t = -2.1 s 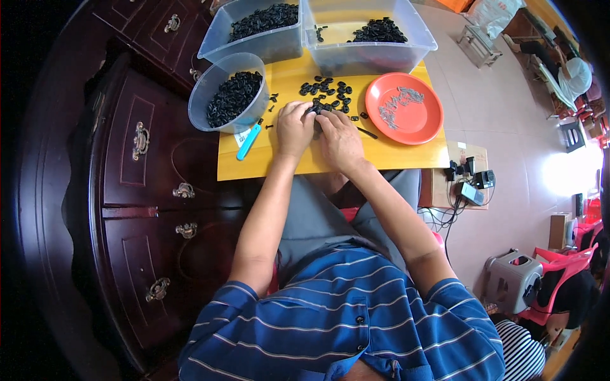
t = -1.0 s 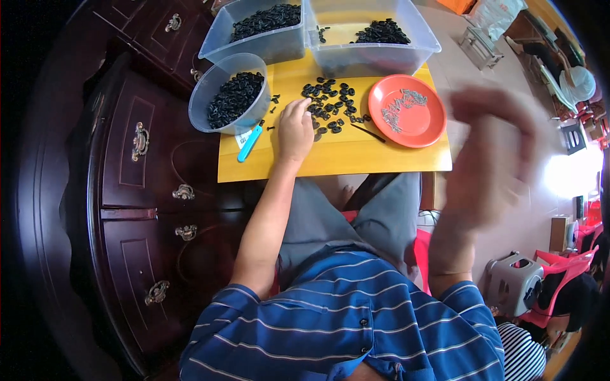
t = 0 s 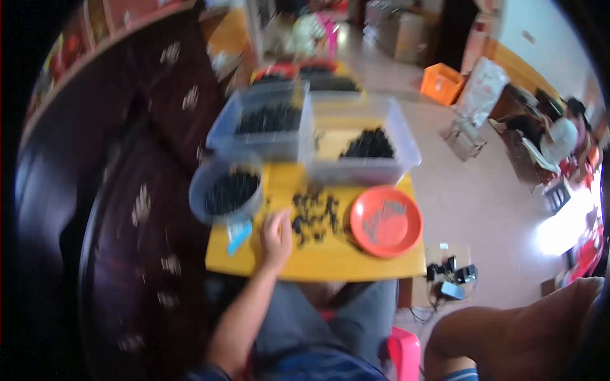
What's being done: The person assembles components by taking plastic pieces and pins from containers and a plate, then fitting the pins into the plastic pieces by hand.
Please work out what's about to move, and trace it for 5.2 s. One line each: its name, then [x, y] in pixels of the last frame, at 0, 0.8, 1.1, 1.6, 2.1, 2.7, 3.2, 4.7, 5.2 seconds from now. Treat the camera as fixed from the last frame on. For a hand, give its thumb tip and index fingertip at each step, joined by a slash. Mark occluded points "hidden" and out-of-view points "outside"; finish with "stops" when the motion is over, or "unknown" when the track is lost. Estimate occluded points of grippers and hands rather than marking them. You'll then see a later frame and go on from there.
left hand: [285, 221]/[288, 214] [326, 230]/[324, 227] [322, 226]/[319, 223] [340, 262]/[336, 258] [368, 232]/[369, 226] [388, 214]/[386, 212] [388, 216]/[387, 214] [387, 226]/[386, 222] [341, 276]/[337, 271]
right hand: [563, 341]/[561, 344] [527, 345]/[539, 338] [342, 270]/[338, 263] [345, 267]/[342, 260] [361, 263]/[354, 267] [364, 262]/[360, 264] [364, 262]/[359, 263] [369, 262]/[365, 261] [345, 276]/[339, 278]

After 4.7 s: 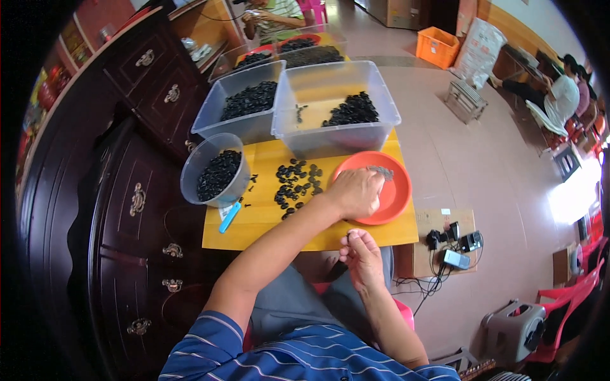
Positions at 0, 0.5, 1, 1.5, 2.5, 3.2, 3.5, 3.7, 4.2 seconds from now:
small black plastic insert: [349, 236] hidden hidden hidden [319, 242] [318, 247] [316, 250] [316, 249] [323, 242]
left hand: [372, 195]/[371, 190] [323, 250]/[318, 245] [307, 246]/[303, 243] [309, 250]/[306, 251] [305, 243]/[304, 245] [309, 247]/[308, 247] [308, 249]/[307, 250] [308, 248]/[307, 249] [287, 229]/[283, 221]
right hand: [354, 233]/[350, 233] [329, 249]/[324, 252] [317, 243]/[312, 245] [325, 241]/[321, 245] [322, 244]/[319, 240] [320, 248]/[318, 246] [318, 251]/[316, 250] [318, 252]/[319, 251] [325, 244]/[323, 242]

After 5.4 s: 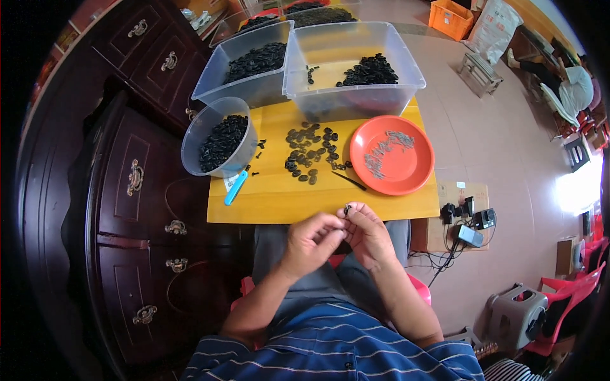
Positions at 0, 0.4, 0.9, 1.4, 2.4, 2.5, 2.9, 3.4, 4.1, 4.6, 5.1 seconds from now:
small black plastic insert: [347, 209] [349, 208] [352, 206] [355, 204] [340, 216] [340, 216] [340, 216] [335, 218] [335, 218] hidden hidden
left hand: [341, 233]/[341, 227] [360, 245]/[363, 237] [364, 247]/[362, 242] [365, 244]/[364, 237] [324, 214]/[328, 205] [327, 218]/[331, 207] [324, 221]/[326, 205] [326, 223]/[330, 207] [327, 223]/[335, 210] [338, 227]/[342, 203] [337, 223]/[339, 207]

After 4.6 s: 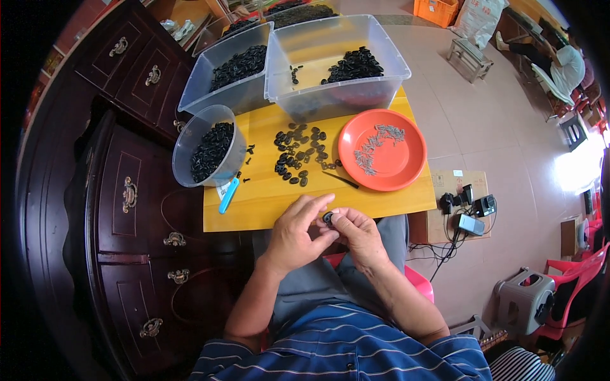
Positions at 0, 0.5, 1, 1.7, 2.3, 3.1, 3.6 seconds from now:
left hand: [332, 228]/[333, 203] [330, 224]/[330, 208] [330, 221]/[332, 208] [325, 223]/[327, 212] [214, 98]/[213, 81] [321, 165]/[324, 162] [317, 169]/[316, 168]
right hand: [336, 213]/[327, 217] [339, 212]/[331, 215] [340, 212]/[332, 218] [333, 214]/[326, 220] [319, 229]/[316, 226] stops

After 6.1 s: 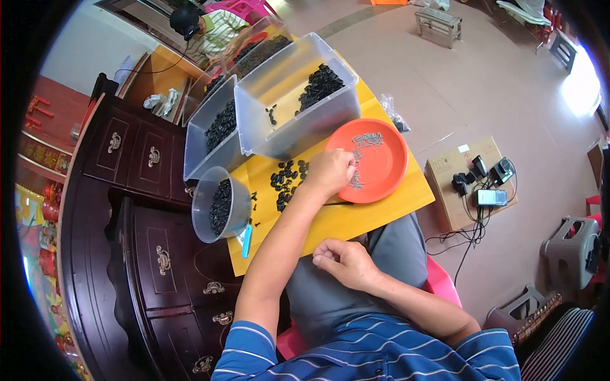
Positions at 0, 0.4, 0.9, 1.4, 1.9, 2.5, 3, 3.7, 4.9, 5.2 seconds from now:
left hand: [347, 168]/[346, 168] [347, 167]/[346, 167] [350, 169]/[349, 166] [353, 166]/[354, 163] [348, 168]/[347, 163] [314, 240]/[310, 236] [320, 248]/[315, 245] stops
right hand: [315, 260]/[317, 258] [314, 261]/[317, 256] [316, 262]/[319, 257] [318, 262]/[321, 258] [317, 259]/[320, 256] [326, 238]/[323, 241] [328, 238]/[325, 248] [331, 237]/[326, 236] [329, 242]/[327, 235] [328, 244]/[326, 237]

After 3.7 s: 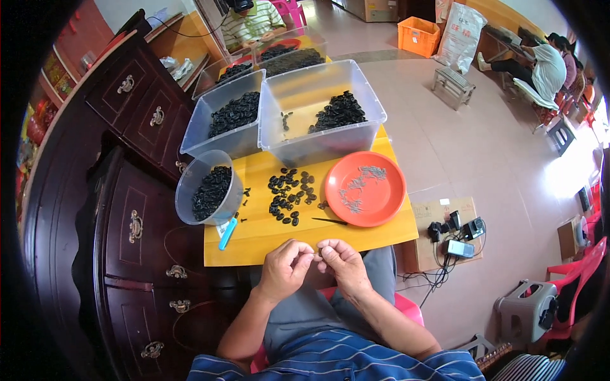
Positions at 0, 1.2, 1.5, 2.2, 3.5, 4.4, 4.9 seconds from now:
small black plastic insert: [320, 251] [319, 250] [318, 251] [319, 251] [332, 240] [337, 236] [335, 234]
black oval plastic shell: hidden hidden hidden hidden [313, 245] [342, 272] [337, 277]
left hand: [310, 255]/[307, 253] [309, 252]/[307, 250] [310, 254]/[308, 252] [304, 251]/[304, 245] [310, 247]/[309, 238] [339, 276]/[345, 266] [332, 274]/[342, 268]
right hand: [324, 248]/[319, 247] [321, 253]/[320, 246] [320, 255]/[318, 248] [319, 256]/[318, 251] [335, 243]/[335, 237] [342, 239]/[338, 233] [339, 240]/[337, 234]

